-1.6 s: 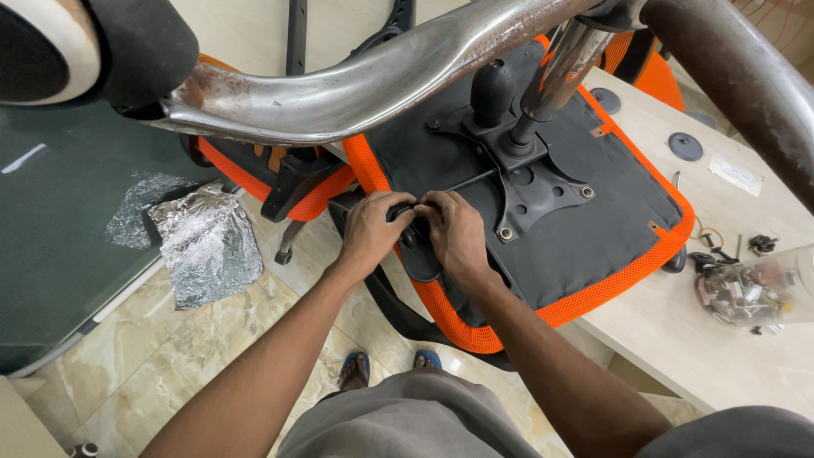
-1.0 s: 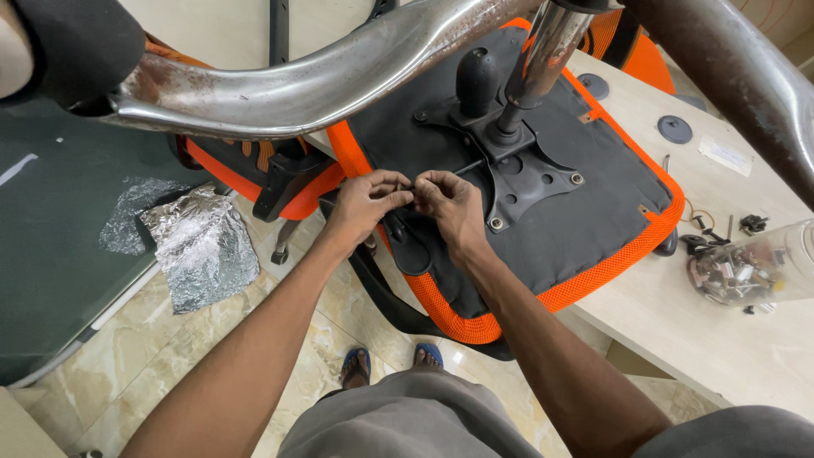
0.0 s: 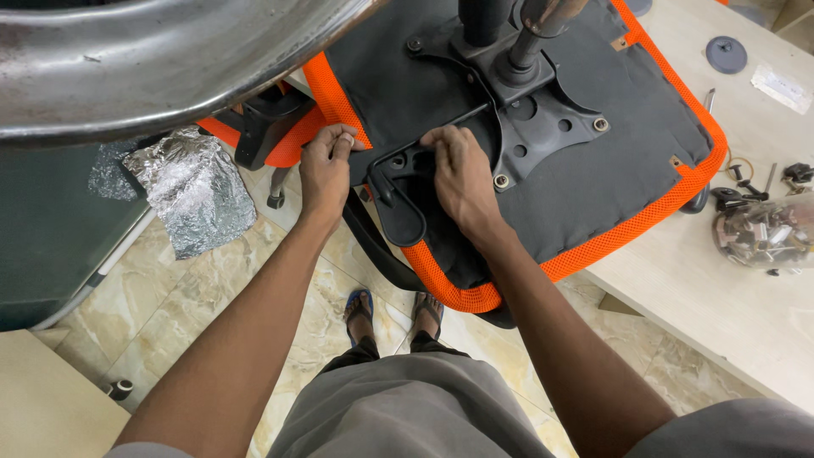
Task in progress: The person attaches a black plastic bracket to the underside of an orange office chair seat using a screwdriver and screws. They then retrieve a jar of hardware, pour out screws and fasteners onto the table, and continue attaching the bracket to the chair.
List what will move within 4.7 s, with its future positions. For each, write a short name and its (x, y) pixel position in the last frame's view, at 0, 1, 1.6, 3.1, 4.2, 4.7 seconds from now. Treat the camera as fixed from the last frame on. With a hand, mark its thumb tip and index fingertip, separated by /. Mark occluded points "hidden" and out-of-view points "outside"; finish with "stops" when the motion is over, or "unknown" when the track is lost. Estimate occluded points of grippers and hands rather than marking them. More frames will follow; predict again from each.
left hand: (347, 135)/(356, 136) (339, 118)/(351, 116) (372, 118)/(373, 116) (400, 153)/(388, 153) (397, 153)/(387, 154) (391, 156)/(382, 154)
right hand: (439, 141)/(430, 140) (454, 147)/(453, 145) (446, 143)/(445, 135) (437, 170)/(422, 151) (426, 172)/(411, 154) (448, 139)/(436, 130)

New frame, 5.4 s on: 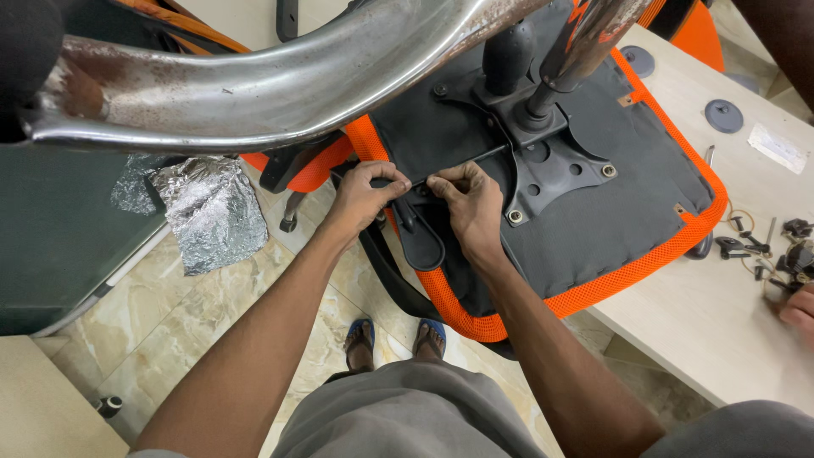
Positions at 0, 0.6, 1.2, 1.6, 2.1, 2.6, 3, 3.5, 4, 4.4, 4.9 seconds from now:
black plastic armrest bracket: (431, 201) (422, 202) (419, 204) (416, 204) (418, 202) (418, 200) (413, 201) (411, 199) (430, 196) stops
left hand: (407, 187)/(404, 186) (408, 187)/(404, 185) (406, 185)/(402, 184) (405, 184)/(400, 185) (405, 185)/(399, 183) (403, 185)/(398, 184) (400, 184)/(396, 183) (400, 182)/(397, 184) (396, 178)/(397, 181) (402, 180)/(401, 180) (421, 196)/(412, 186)
right hand: (432, 179)/(437, 180) (422, 184)/(432, 178) (419, 184)/(418, 178) (414, 187)/(417, 175) (419, 182)/(423, 169) (424, 186)/(424, 174) (411, 189)/(411, 177) (408, 187)/(410, 175) (434, 173)/(435, 163) (451, 173)/(453, 164) (448, 172)/(449, 163)

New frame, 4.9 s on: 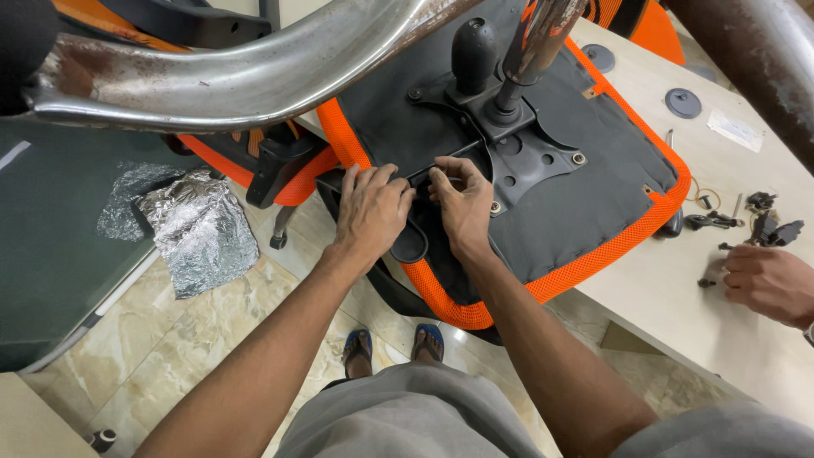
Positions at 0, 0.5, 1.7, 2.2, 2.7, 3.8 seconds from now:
small silver washer: hidden hidden hidden (413, 184) hidden (388, 178)
left hand: (411, 193)/(402, 185) (403, 202)/(403, 193) (407, 207)/(407, 197) (399, 193)/(399, 183) (408, 192)/(401, 194) (387, 182)/(381, 183)
right hand: (435, 169)/(435, 162) (429, 171)/(430, 163) (420, 180)/(423, 171) (425, 178)/(426, 169) (434, 175)/(432, 167) (441, 176)/(442, 169)

